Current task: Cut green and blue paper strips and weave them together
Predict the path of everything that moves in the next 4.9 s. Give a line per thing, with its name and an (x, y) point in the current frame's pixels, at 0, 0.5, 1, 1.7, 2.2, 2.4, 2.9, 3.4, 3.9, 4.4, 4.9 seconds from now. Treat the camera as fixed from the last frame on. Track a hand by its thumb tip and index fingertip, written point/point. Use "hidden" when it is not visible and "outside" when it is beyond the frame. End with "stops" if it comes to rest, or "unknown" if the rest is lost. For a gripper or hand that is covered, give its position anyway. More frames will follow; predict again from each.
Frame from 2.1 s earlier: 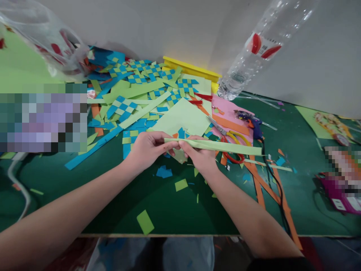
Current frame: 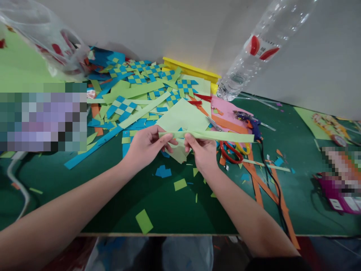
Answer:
long light green paper strip: (207, 135) (208, 133) (208, 134) (198, 131) (199, 131) (198, 131) (194, 131) (194, 131) (195, 131) (194, 132) (195, 135)
left hand: (173, 134)/(168, 141) (174, 136)/(169, 142) (177, 139)/(172, 142) (176, 140)/(176, 144) (180, 142)/(178, 149) (181, 142)/(177, 150) (177, 140)/(173, 148) (175, 140)/(171, 148) (177, 143)/(174, 150) (177, 144)/(174, 151) (178, 150)/(176, 155)
right hand: (186, 134)/(186, 141) (187, 133)/(188, 145) (184, 135)/(187, 148) (191, 130)/(192, 140) (193, 129)/(195, 143) (193, 129)/(196, 142) (194, 128)/(192, 136) (198, 126)/(197, 127) (198, 125)/(198, 128) (208, 121)/(205, 125) (206, 123)/(205, 127)

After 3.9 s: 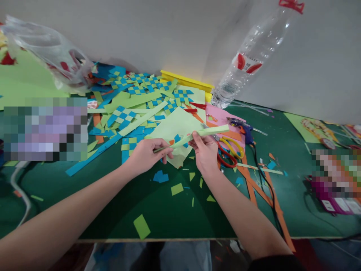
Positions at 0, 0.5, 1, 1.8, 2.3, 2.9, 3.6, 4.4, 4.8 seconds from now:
long light green paper strip: (190, 137) (190, 139) (190, 141) (184, 137) (178, 130) (169, 125) (172, 149) (167, 154) (149, 159)
red and yellow handled scissors: (221, 143) (221, 143) (221, 143) (221, 143) (221, 143) (221, 143) (221, 142) (224, 140) (217, 151)
left hand: (174, 149)/(171, 156) (174, 150)/(171, 157) (174, 156)/(173, 160) (169, 144)/(166, 151) (156, 129)/(158, 128) (125, 113)/(125, 108) (171, 152)/(176, 146) (162, 148)/(167, 146) (170, 151)/(173, 147)
right hand: (193, 132)/(193, 135) (201, 128)/(200, 131) (200, 130)/(200, 134) (213, 124)/(211, 127) (213, 124)/(210, 126) (209, 127)/(208, 131) (222, 147)/(224, 138) (226, 149)/(230, 137) (220, 161)/(223, 146)

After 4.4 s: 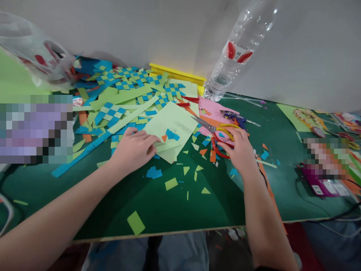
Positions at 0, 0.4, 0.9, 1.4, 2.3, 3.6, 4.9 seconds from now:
long light green paper strip: (159, 149) (141, 155) (141, 157) (142, 159) (142, 160) stops
red and yellow handled scissors: (216, 132) (209, 143) (204, 152) (205, 153) (205, 154) (206, 157) (201, 157)
left hand: (153, 144)/(159, 142) (162, 146)/(166, 142) (165, 149)/(165, 149) (167, 154)/(176, 151) (171, 162)/(183, 153) stops
right hand: (220, 141)/(223, 129) (213, 153)/(216, 139) (211, 161)/(208, 146) (212, 162)/(210, 145) (214, 161)/(208, 146) (216, 164)/(209, 152) (210, 164)/(206, 151)

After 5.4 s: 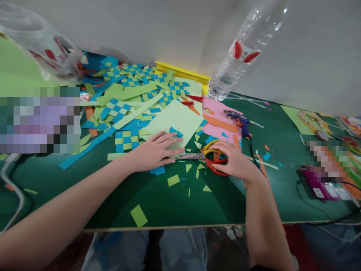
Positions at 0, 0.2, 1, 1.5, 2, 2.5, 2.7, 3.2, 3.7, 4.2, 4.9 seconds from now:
long light green paper strip: (148, 157) (148, 158) (155, 156) (156, 157) (157, 156) (157, 156) (157, 156) (168, 159) (165, 160) stops
left hand: (175, 161)/(184, 151) (177, 162)/(185, 149) (165, 150)/(179, 151) (166, 151)/(180, 150) (166, 151)/(180, 150) (164, 150)/(179, 151) (163, 149)/(179, 151) (174, 153)/(184, 150) (169, 155)/(182, 155) (167, 154)/(182, 154) (166, 152)/(181, 154)
right hand: (211, 164)/(208, 151) (211, 163)/(208, 150) (212, 163)/(208, 150) (211, 162)/(206, 147) (207, 163)/(204, 149) (204, 164)/(201, 151) (205, 164)/(202, 152) (211, 165)/(209, 151) (211, 165)/(209, 152) (208, 166)/(206, 153) (207, 167)/(203, 153)

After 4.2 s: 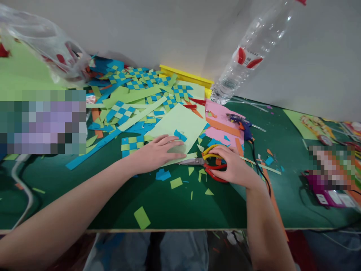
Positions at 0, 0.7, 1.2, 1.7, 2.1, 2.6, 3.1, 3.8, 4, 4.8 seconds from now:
long light green paper strip: (168, 163) (168, 163) (168, 163) (169, 162) (167, 161) (169, 161) (170, 161) (170, 161) (169, 162) (175, 160)
left hand: (170, 156)/(184, 157) (169, 154)/(184, 157) (168, 155)/(184, 158) (171, 155)/(185, 156) (173, 153)/(180, 146) (174, 156)/(182, 150) (173, 155)/(184, 156) (172, 155)/(184, 157) (172, 155)/(184, 156) (177, 157)/(179, 157)

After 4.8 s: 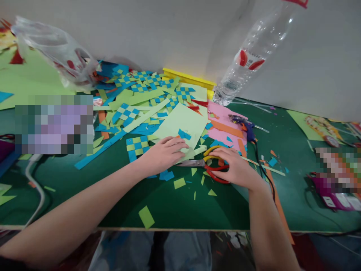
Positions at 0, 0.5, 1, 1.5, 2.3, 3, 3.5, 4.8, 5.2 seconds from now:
red and yellow handled scissors: (204, 163) (207, 161) (207, 159) (204, 161) (199, 163) (201, 162) (200, 162) (195, 163) (192, 164)
left hand: (180, 157)/(182, 157) (177, 160)/(187, 156) (175, 158)/(188, 156) (175, 158)/(188, 156) (177, 159)/(188, 156) (178, 156)/(182, 156) (171, 153)/(186, 155) (175, 156)/(187, 154) (175, 156)/(186, 154)
right hand: (212, 170)/(208, 156) (214, 168)/(210, 155) (215, 165)/(209, 152) (213, 167)/(207, 152) (207, 171)/(203, 156) (209, 170)/(206, 156) (207, 169)/(205, 155) (201, 170)/(199, 156) (200, 172)/(196, 158)

